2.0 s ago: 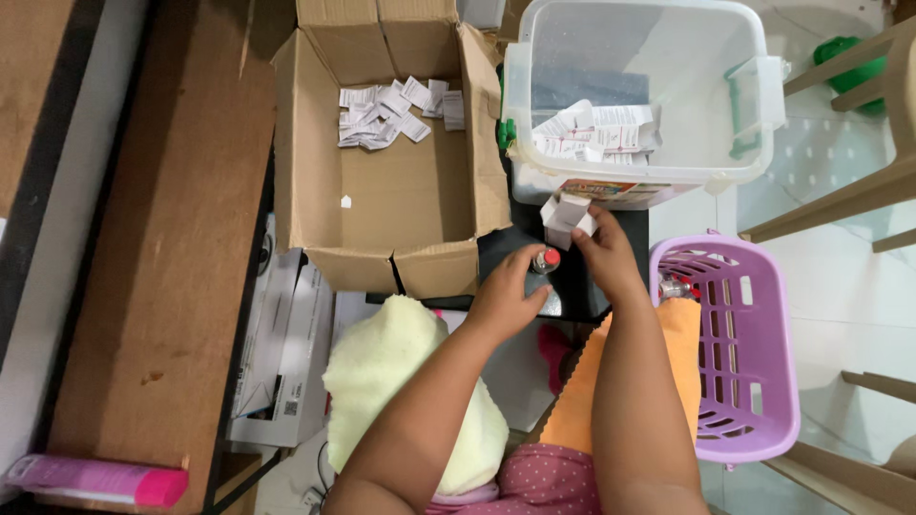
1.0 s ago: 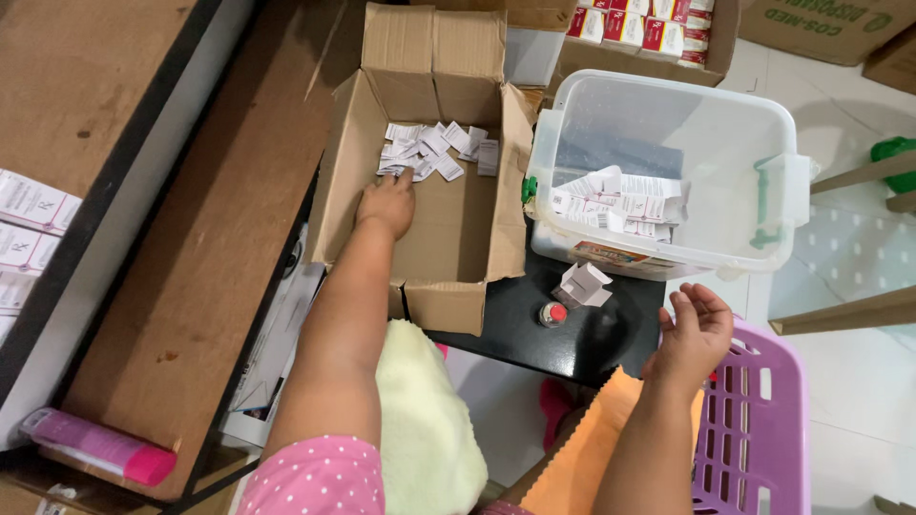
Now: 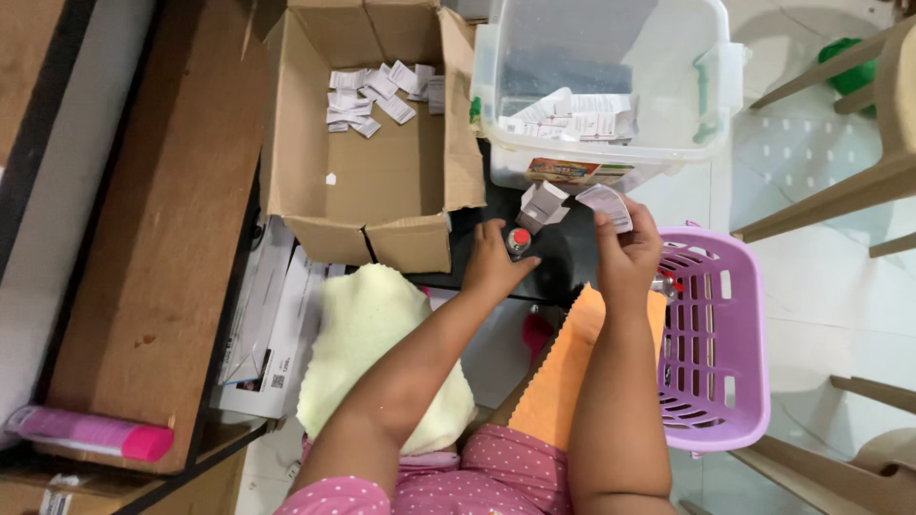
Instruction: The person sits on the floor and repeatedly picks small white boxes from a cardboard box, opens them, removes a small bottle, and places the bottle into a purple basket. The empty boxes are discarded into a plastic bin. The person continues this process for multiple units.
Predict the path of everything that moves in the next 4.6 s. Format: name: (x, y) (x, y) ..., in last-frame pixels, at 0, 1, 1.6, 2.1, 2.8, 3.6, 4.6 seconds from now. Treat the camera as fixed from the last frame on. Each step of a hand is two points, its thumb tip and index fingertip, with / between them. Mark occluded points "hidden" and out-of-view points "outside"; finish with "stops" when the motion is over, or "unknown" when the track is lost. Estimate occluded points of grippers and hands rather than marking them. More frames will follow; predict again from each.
small white carton: (542, 206) (542, 206) (542, 206) (542, 206) (542, 206) (542, 206) (514, 208)
red-capped glass vial: (518, 242) (500, 239) (504, 241) (510, 234) (511, 232) (564, 204) (523, 196)
folded paper leaflet: (607, 206) (526, 230) (524, 239) (491, 236) (501, 239) (557, 219) (527, 212)
left hand: (530, 260)/(499, 224) (492, 249)/(496, 215) (480, 248)/(486, 212) (486, 247)/(493, 230) (500, 252)/(492, 236) (535, 253)/(535, 191) (526, 243)/(510, 193)
right hand: (599, 216)/(605, 201) (538, 241)/(534, 229) (536, 244)/(528, 228) (509, 264)/(512, 215) (488, 246)/(512, 220) (562, 215)/(578, 205) (519, 213)/(542, 189)

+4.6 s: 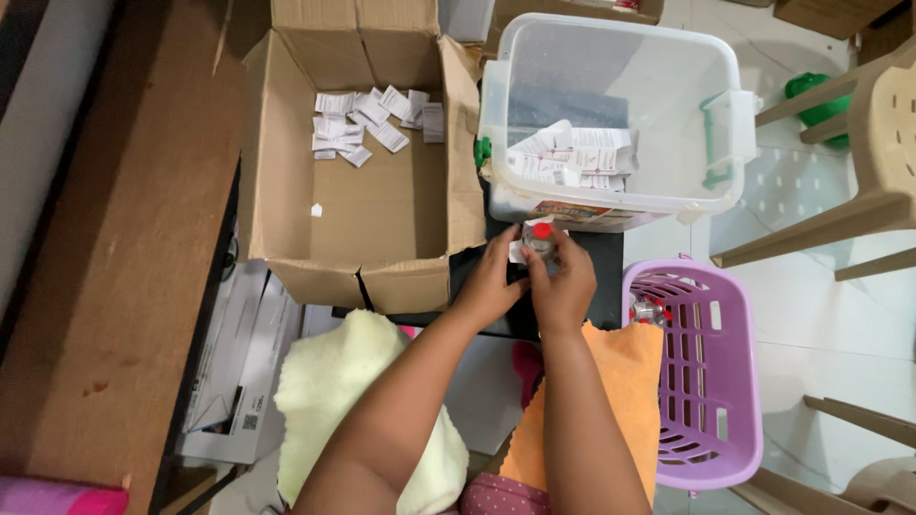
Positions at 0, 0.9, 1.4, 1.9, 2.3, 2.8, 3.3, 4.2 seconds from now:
small white carton: (525, 248) (536, 242) (532, 239) (520, 243) (521, 255) (519, 252) (520, 250) (579, 385)
left hand: (528, 277)/(513, 223) (507, 259)/(512, 228) (519, 266)/(507, 236) (518, 266)/(516, 244) (516, 272)/(508, 242) (520, 269)/(509, 231) (519, 265)/(518, 235) (554, 416)/(575, 382)
right hand: (525, 248)/(551, 225) (507, 264)/(539, 234) (525, 259)/(554, 236) (532, 254)/(540, 250) (537, 254)/(536, 245) (535, 270)/(527, 244) (527, 259)/(527, 247) (602, 368)/(582, 314)

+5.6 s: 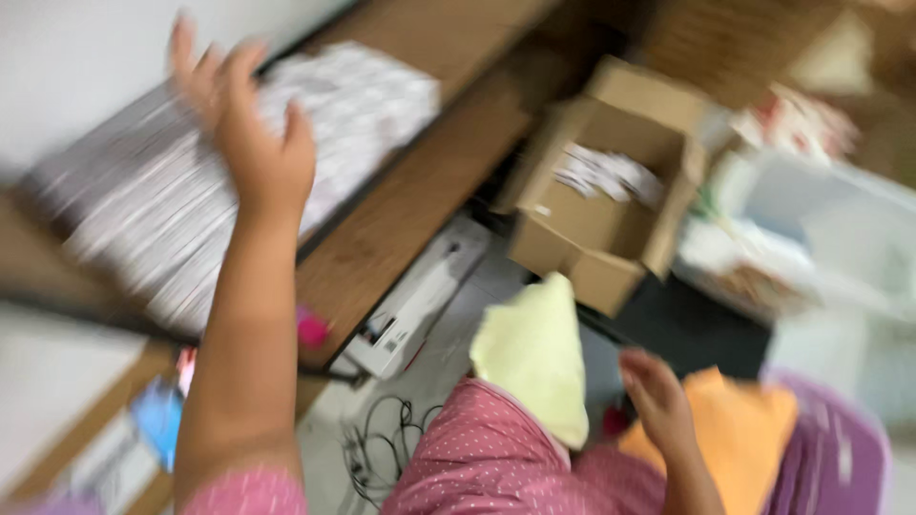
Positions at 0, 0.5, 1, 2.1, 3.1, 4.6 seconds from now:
red-capped glass vial: hidden hidden hidden (747, 453) (661, 276) (661, 276)
left hand: (285, 117)/(266, 63) (665, 408)/(679, 402) (602, 384)/(611, 370) (614, 374)/(620, 365) (630, 344)/(632, 337) (633, 305)/(613, 269)
right hand: (625, 374)/(626, 354) (735, 451)/(741, 435) (707, 470)/(731, 470) (750, 458)/(755, 450) (765, 204)/(777, 203) (642, 302)/(647, 309)

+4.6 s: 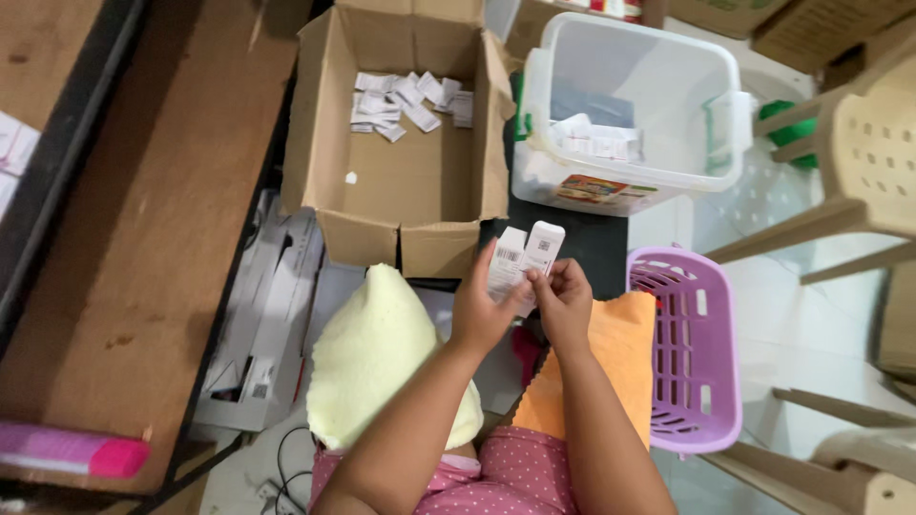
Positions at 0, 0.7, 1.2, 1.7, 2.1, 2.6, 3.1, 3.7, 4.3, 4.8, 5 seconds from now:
small white carton: (522, 265) (526, 265) (545, 275) (537, 273) (544, 283) (523, 286) (523, 279) (534, 276) (502, 284) (553, 267) (601, 225)
left hand: (525, 289)/(494, 247) (537, 296)/(517, 246) (533, 298)/(527, 275) (533, 302)/(529, 265) (539, 309)/(533, 270) (486, 259)/(492, 257) (488, 267)/(500, 263) (508, 271)/(516, 257) (472, 282)/(483, 262) (500, 287)/(492, 255) (451, 278)/(440, 257)
right hand: (535, 273)/(543, 278) (531, 284)/(558, 244) (546, 281)/(534, 260) (552, 282)/(546, 271) (544, 281)/(544, 269) (560, 279)/(520, 251) (542, 280)/(543, 274) (536, 280)/(554, 261) (525, 301)/(518, 272) (542, 284)/(555, 245) (580, 244)/(599, 219)

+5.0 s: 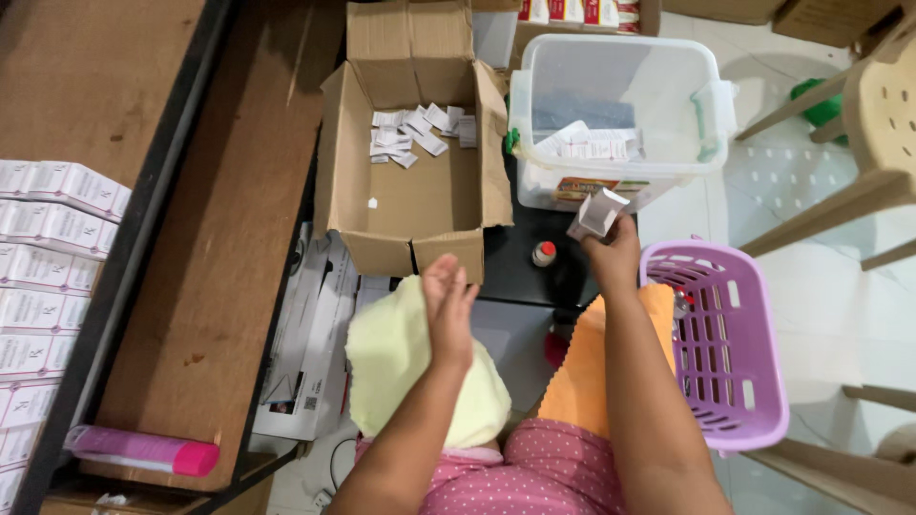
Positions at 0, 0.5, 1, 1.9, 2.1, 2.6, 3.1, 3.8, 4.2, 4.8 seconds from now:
red-capped glass vial: (544, 255) (544, 255) (544, 255) (542, 259) (547, 253) (547, 267) (539, 256) (524, 250) (531, 249) (614, 232)
small white carton: (597, 215) (562, 220) (561, 212) stops
folded paper leaflet: hidden hidden hidden hidden (441, 180) (512, 265) (517, 262) (513, 259) (521, 258) (600, 236)
folded paper leaflet: hidden hidden (405, 164) (434, 198) stops
folded paper leaflet: hidden hidden (416, 177) (455, 193) stops
left hand: (457, 274)/(449, 257) (420, 196)/(424, 178) (426, 203)/(426, 195) (414, 186)/(411, 168) (454, 196)/(432, 187) (506, 274)/(511, 270) (534, 279)/(524, 248) (519, 269)/(509, 236) (522, 271)/(509, 236) (554, 257)/(554, 218)
right hand: (585, 236)/(601, 210) (556, 247)/(567, 220) (564, 254)/(574, 231) (531, 268)/(552, 255) (540, 258)/(553, 246) (553, 265)/(551, 247) (539, 267)/(545, 252) (530, 267)/(544, 250) (526, 272)/(538, 253) (607, 237)/(618, 236)

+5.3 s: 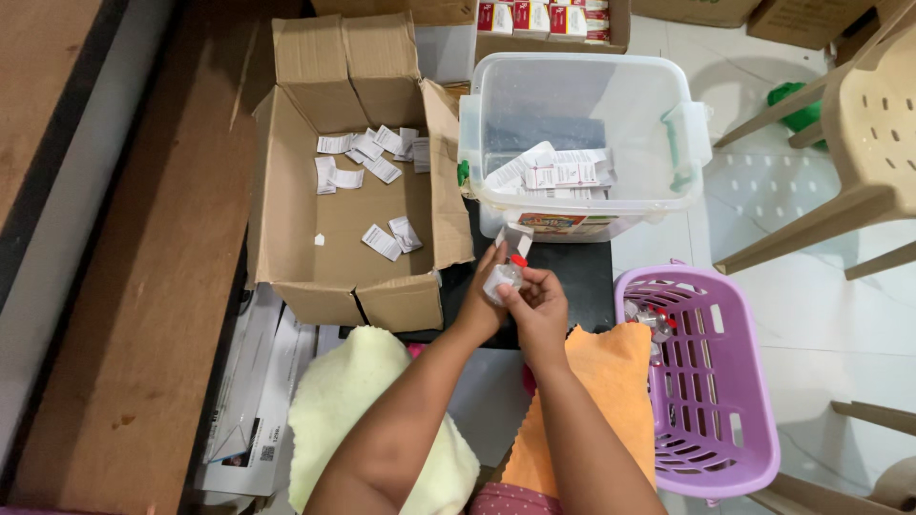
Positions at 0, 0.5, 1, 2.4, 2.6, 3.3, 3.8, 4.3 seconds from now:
red-capped glass vial: (505, 278) (522, 268) (529, 259) (529, 265) (532, 268) (540, 278) (525, 266) (512, 265)
small white carton: (514, 245) (514, 248) (517, 259) stops
folded paper leaflet: (498, 286) (513, 275) (524, 266) (519, 268) (522, 270) hidden hidden hidden
left hand: (518, 281)/(504, 239) (513, 304)/(512, 259) (518, 300)/(490, 257) (510, 283)/(509, 246) (506, 284)/(512, 247) (502, 281)/(514, 256) (510, 283)/(504, 250) (505, 279)/(502, 247)
right hand: (504, 288)/(518, 275) (518, 274)/(535, 265) (515, 266)/(539, 259) (513, 278)/(546, 266) (511, 279)/(546, 255) (513, 282)/(537, 265) (503, 281)/(533, 257) (501, 283)/(523, 249)

